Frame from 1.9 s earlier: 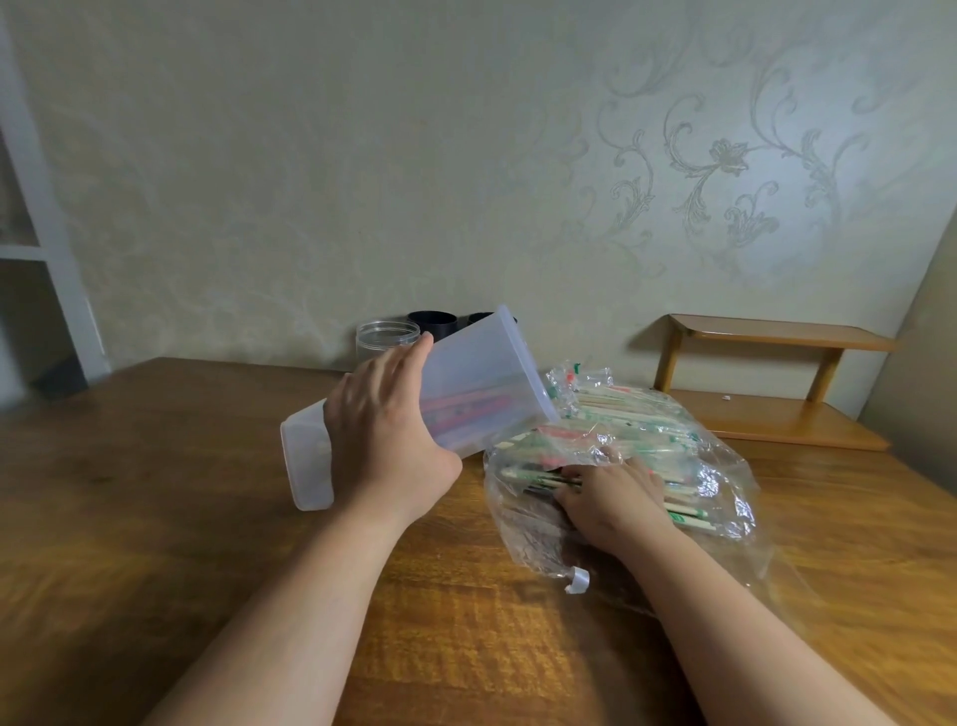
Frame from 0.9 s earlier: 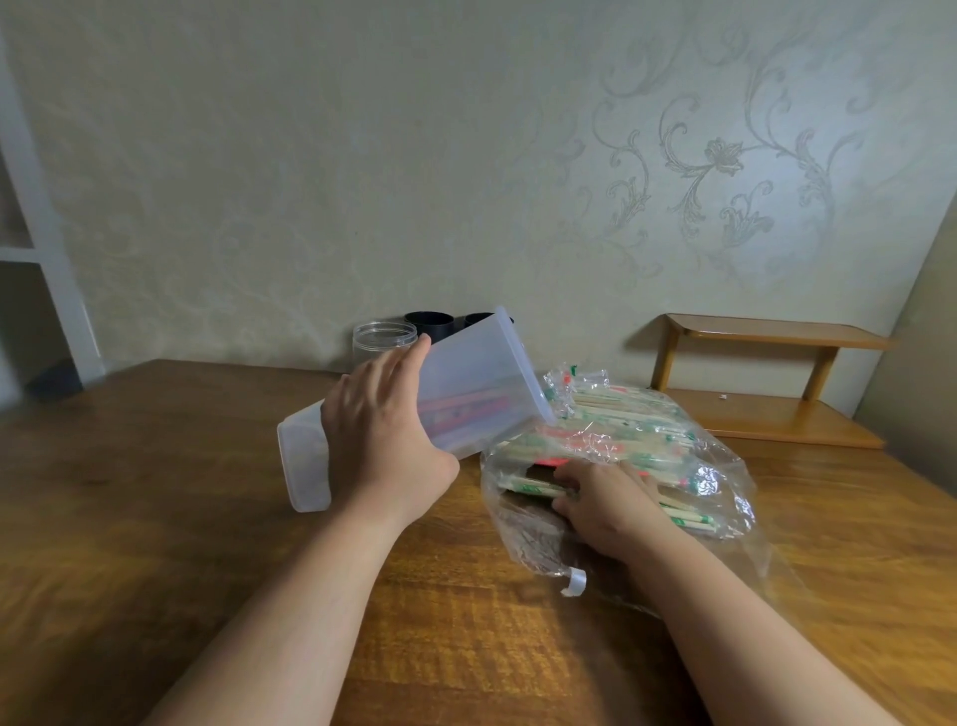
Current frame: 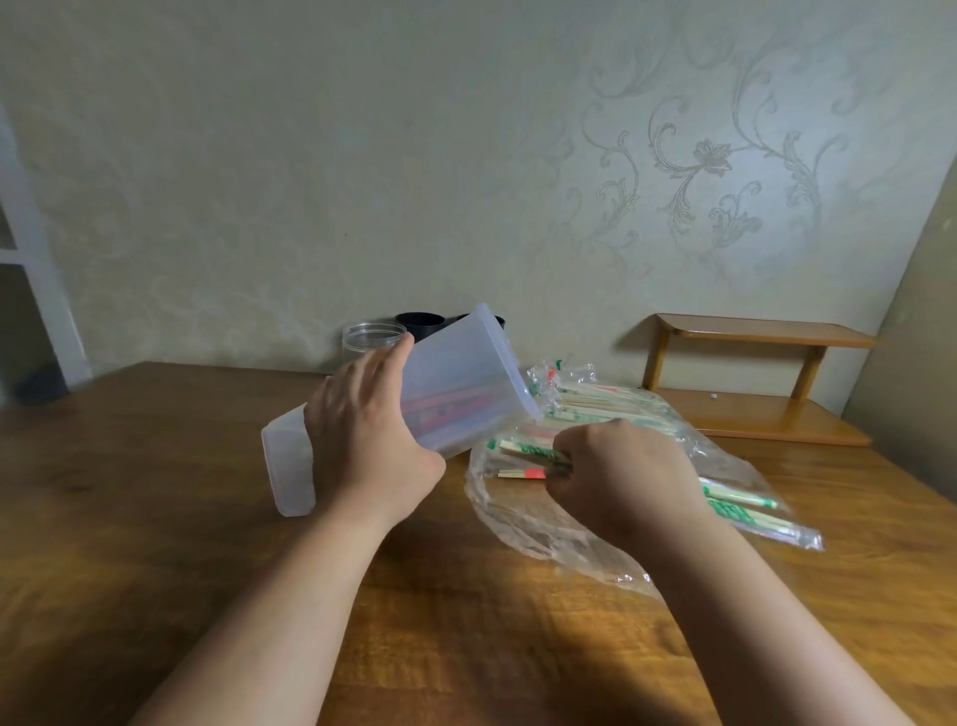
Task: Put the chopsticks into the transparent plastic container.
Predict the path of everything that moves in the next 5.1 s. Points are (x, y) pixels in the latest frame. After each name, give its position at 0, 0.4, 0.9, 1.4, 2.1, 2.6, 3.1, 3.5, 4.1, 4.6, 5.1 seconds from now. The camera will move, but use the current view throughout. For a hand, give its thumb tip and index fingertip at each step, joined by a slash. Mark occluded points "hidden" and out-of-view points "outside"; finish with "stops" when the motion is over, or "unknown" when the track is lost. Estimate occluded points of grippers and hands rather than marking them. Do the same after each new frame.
bunch of green-printed wrapped chopsticks: (649, 488) (647, 418) (634, 415) (646, 398) (599, 390) (519, 382) hidden hidden hidden hidden hidden
left hand: (423, 450)/(400, 334) (441, 432)/(401, 331) (427, 438)/(394, 320) (437, 437)/(402, 329) (434, 460)/(421, 331) (432, 459)/(413, 332) (437, 455)/(414, 336) (433, 450)/(403, 334) (424, 448)/(401, 331) stops
right hand: (556, 456)/(587, 469) (559, 445)/(588, 440) (596, 377)/(601, 364) (632, 356)/(608, 356) (630, 373)/(613, 367) (613, 370)/(608, 359) (581, 393)/(573, 334) (547, 402)/(542, 350) (592, 416)/(573, 414) (559, 465)/(551, 483) (545, 500)/(535, 452)

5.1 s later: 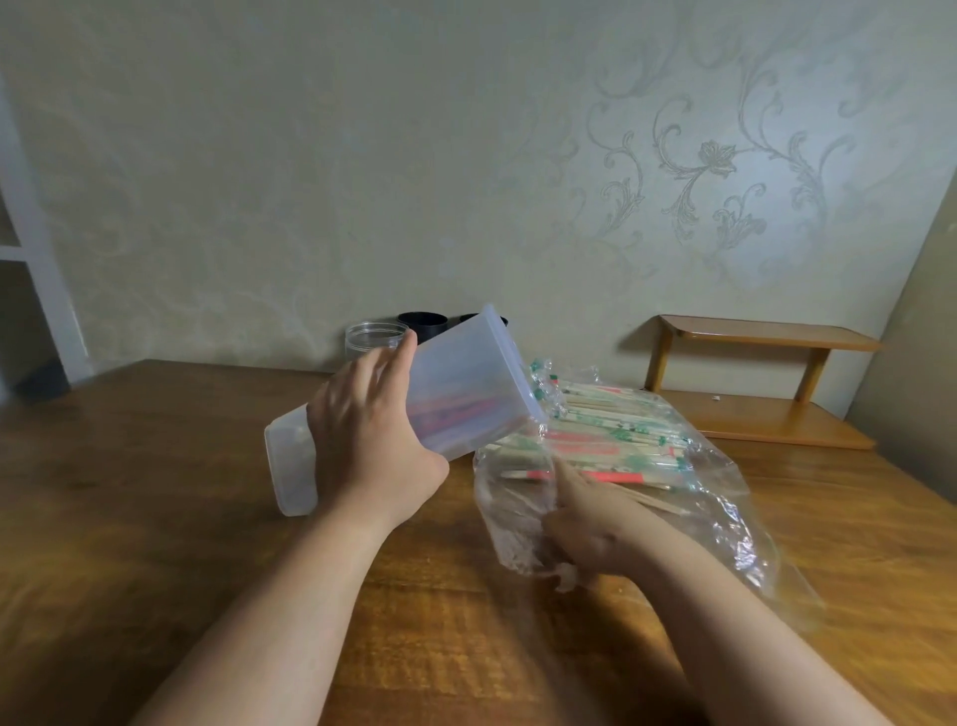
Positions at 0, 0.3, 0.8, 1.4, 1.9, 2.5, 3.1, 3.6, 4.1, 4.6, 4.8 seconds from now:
bunch of red and green wrapped chopsticks: hidden hidden hidden (612, 503) (617, 518) (630, 516) (650, 444) (650, 430) (647, 403) (577, 404) (569, 388)
left hand: (425, 450)/(403, 331) (425, 451)/(403, 330) (428, 451)/(408, 330) (430, 452)/(408, 332) (429, 452)/(406, 332) (430, 450)/(406, 333) (429, 445)/(388, 317) (424, 451)/(415, 341) (437, 448)/(417, 344) (437, 465)/(431, 350) (437, 462)/(426, 347)
right hand: (548, 501)/(538, 452) (551, 490)/(543, 461) (566, 480)/(547, 462) (545, 486)/(546, 477) (550, 505)/(540, 482) (553, 502)/(560, 485) (552, 452)/(586, 457) (617, 390)/(617, 412) (629, 368)/(622, 378) (556, 395)/(584, 366) (622, 372)/(619, 362)

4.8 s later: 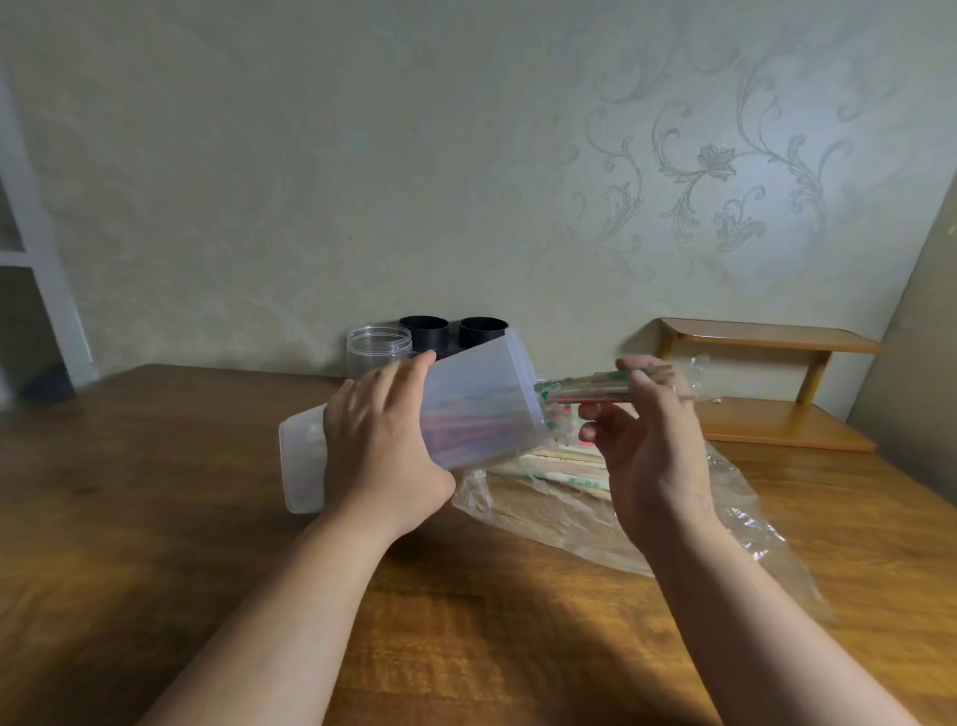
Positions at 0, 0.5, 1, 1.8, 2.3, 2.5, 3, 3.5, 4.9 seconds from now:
bunch of red and green wrapped chopsticks: (568, 392) (521, 398) (470, 410) hidden hidden hidden hidden hidden hidden
bunch of purple and green wrapped chopsticks: hidden hidden hidden hidden hidden hidden hidden (612, 504) (642, 507)
right hand: (621, 376)/(618, 367) (630, 365)/(615, 355) (581, 388)/(579, 378) (592, 413)/(568, 393) (574, 473)/(556, 492) (565, 487)/(527, 474) (563, 491)/(560, 467) (573, 490)/(567, 492) (544, 498)/(588, 510)

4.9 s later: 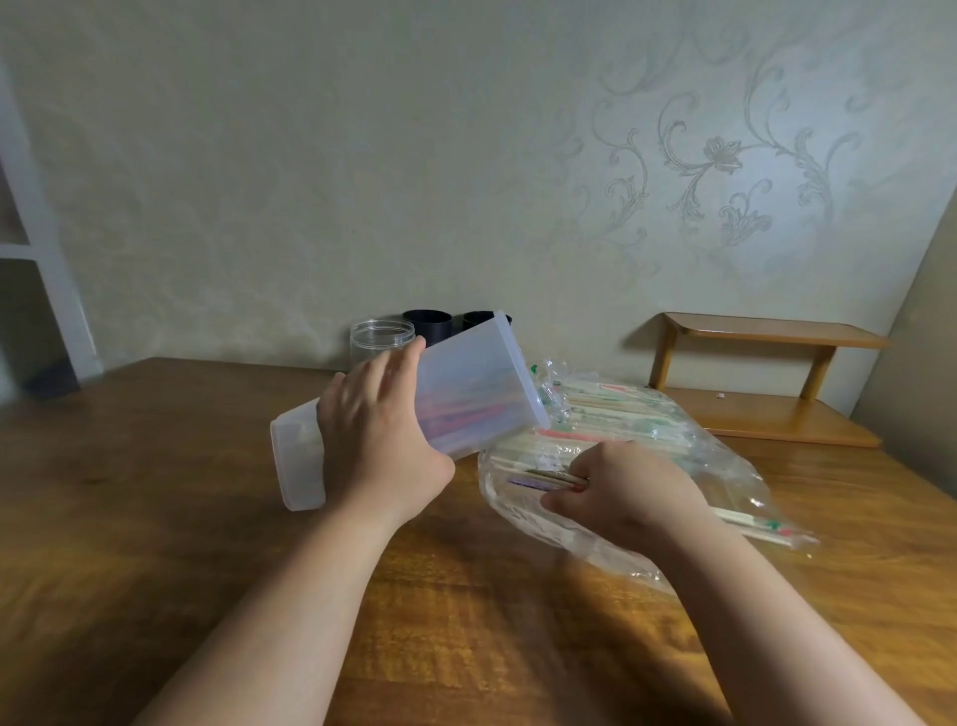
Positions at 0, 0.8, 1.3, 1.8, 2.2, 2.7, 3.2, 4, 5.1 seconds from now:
bunch of purple and green wrapped chopsticks: (646, 500) (647, 413) (629, 389) (675, 386) (591, 397) (529, 391) (484, 400) hidden hidden
left hand: (437, 452)/(415, 336) (430, 444)/(405, 332) (431, 448)/(412, 335) (437, 446)/(421, 338) (446, 463)/(440, 346) (441, 461)/(433, 345) (439, 463)/(433, 347) (443, 457)/(427, 339) (434, 451)/(412, 332)
right hand: (548, 491)/(591, 503) (594, 425)/(612, 429) (589, 382)/(589, 365) (631, 346)/(625, 350) (563, 388)/(576, 369) (589, 375)/(609, 353) (609, 381)/(607, 352) (573, 388)/(548, 357) (550, 493)/(537, 472)

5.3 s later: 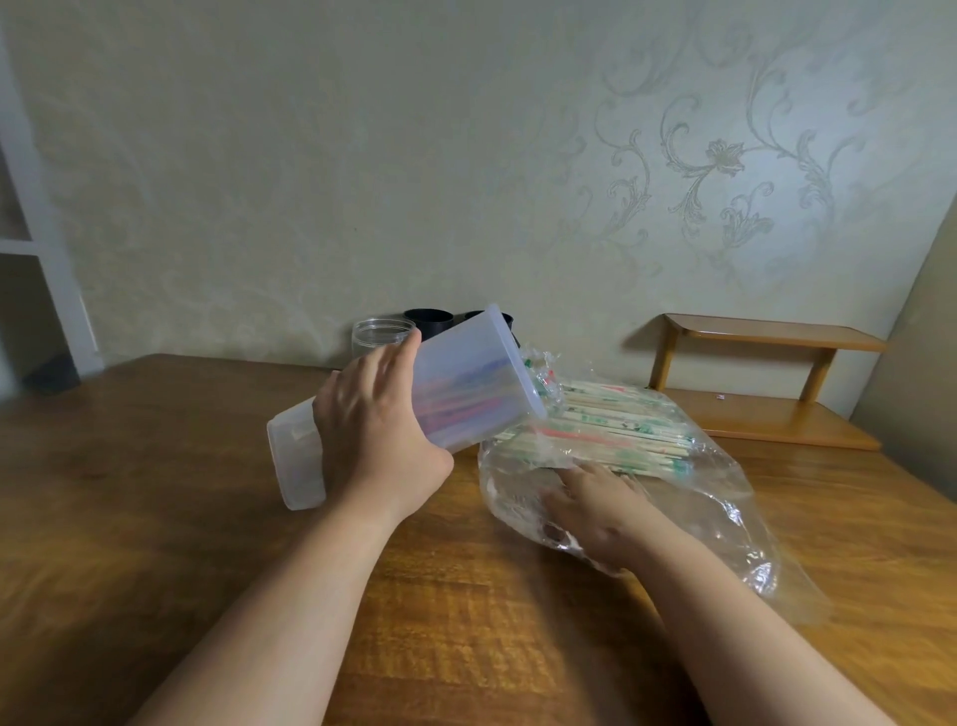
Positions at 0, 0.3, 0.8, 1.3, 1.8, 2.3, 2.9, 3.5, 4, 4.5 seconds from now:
bunch of green-printed wrapped chopsticks: hidden hidden hidden (598, 481) (603, 492) (613, 513) (638, 540) (655, 459) (640, 402) (641, 396)
left hand: (434, 446)/(409, 328) (436, 446)/(411, 329) (431, 440)/(404, 325) (435, 446)/(410, 329) (435, 449)/(414, 331) (436, 452)/(415, 335) (438, 451)/(418, 334) (426, 443)/(400, 326) (438, 422)/(404, 322) (430, 445)/(405, 328)
right hand: (550, 486)/(548, 469) (555, 502)/(558, 480) (567, 485)/(539, 452) (560, 478)/(539, 450) (560, 488)/(540, 470) (547, 498)/(548, 495) (583, 519)/(573, 518) (536, 446)/(557, 446) (563, 402)/(586, 407) (619, 381)/(634, 433)

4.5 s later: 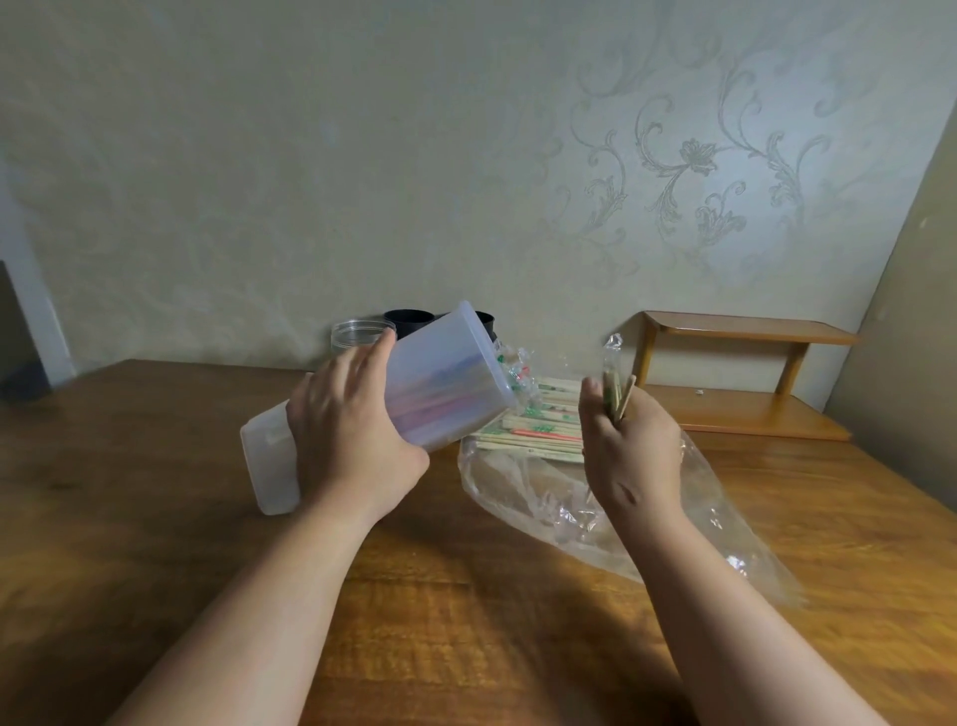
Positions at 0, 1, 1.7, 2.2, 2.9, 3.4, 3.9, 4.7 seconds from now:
translucent plastic container: (378, 412) (391, 418) (409, 426) (409, 424) (407, 423) (395, 414) stops
bunch of green-printed wrapped chopsticks: (616, 392) (626, 398) (538, 400) (507, 401) (458, 410) hidden hidden hidden
left hand: (409, 446)/(382, 329) (413, 452)/(405, 339) (423, 466)/(433, 351) (425, 464)/(431, 351) (426, 462)/(430, 349) (420, 452)/(405, 333) (421, 454)/(404, 335) (419, 447)/(396, 330)
right hand: (595, 378)/(610, 429) (584, 342)/(570, 369) (539, 384)/(549, 371) (562, 382)/(603, 359) (582, 389)/(563, 352) (581, 399)/(565, 386) (539, 513)/(535, 532) (534, 486)/(537, 480)

